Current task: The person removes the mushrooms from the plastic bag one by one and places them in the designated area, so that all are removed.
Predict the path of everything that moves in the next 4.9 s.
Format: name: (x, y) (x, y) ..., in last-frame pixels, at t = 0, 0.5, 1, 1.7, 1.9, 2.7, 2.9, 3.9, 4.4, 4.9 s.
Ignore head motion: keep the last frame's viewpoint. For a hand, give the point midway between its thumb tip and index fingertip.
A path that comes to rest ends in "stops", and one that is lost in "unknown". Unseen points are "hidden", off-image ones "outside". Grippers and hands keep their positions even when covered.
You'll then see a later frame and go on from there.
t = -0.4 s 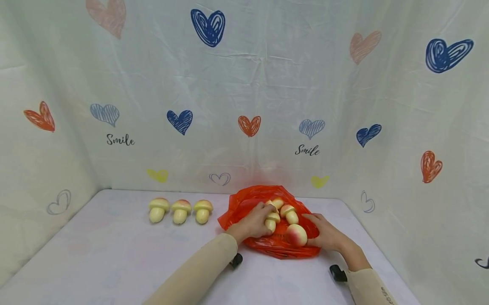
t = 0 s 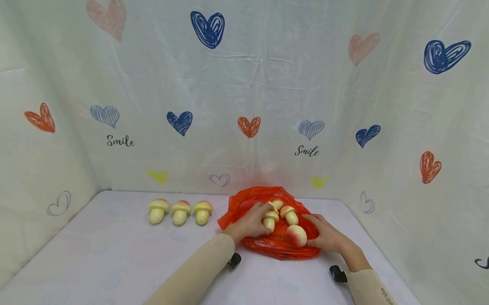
cream toy mushroom with pink cap: (270, 220) (269, 220) (260, 224) (235, 229) (224, 228) (188, 222) (180, 218) (148, 213) (137, 211) (135, 211)
left hand: (271, 224) (270, 222) (260, 226) (233, 233) (221, 231) (185, 224) (178, 221) (145, 216) (133, 214) (131, 214)

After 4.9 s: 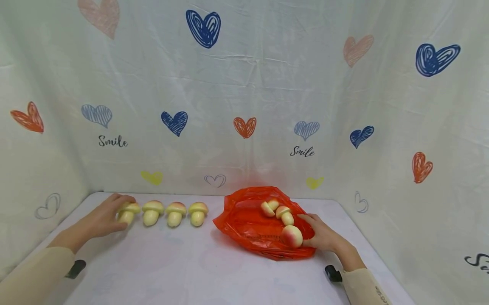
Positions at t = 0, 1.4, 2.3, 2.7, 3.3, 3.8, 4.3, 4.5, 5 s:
left hand: (125, 216) (127, 214) (126, 214) (126, 214) (125, 214) (122, 209) (140, 207) (151, 208) (180, 209)

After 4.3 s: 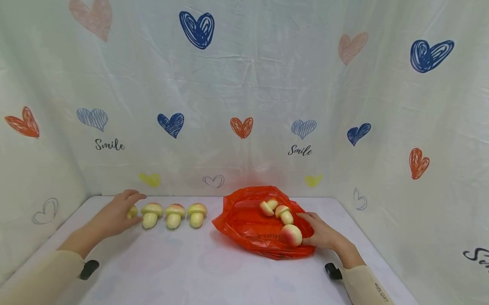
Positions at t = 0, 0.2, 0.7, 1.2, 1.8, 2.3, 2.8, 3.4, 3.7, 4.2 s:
left hand: (139, 210) (149, 210) (179, 211) (201, 219) (223, 224) (236, 225) (249, 225) (266, 228) (271, 228) (282, 234)

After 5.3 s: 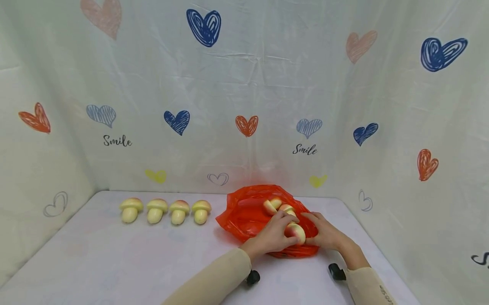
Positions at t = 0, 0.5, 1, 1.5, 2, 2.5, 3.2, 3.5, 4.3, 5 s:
cream toy mushroom with pink cap: (296, 234) (296, 234) (296, 234) (295, 234) (292, 231) (294, 232) (282, 228) (280, 226) (273, 221) (271, 223)
left hand: (299, 233) (299, 234) (299, 235) (297, 234) (291, 230) (297, 234) (283, 231) (281, 229) (273, 222) (269, 220)

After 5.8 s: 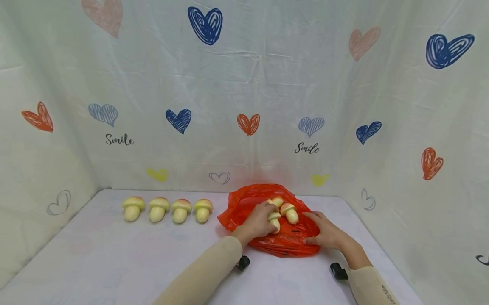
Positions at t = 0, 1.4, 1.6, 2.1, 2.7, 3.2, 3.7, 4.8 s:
cream toy mushroom with pink cap: (274, 223) (274, 221) (273, 221) (272, 219) (272, 223) (267, 229) (254, 232) (224, 229)
left hand: (277, 222) (277, 224) (277, 224) (275, 222) (276, 226) (270, 231) (258, 236) (225, 234)

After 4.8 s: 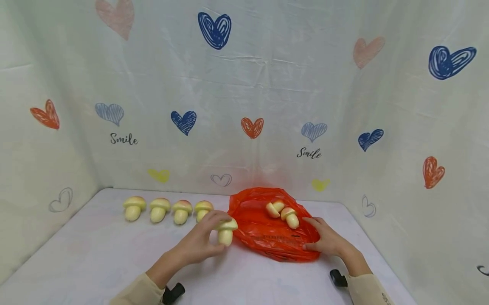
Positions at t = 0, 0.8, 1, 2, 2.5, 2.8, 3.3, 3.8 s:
cream toy mushroom with pink cap: (226, 231) (202, 225) (197, 226) (189, 228) stops
left hand: (227, 236) (201, 228) (195, 228) (188, 230) stops

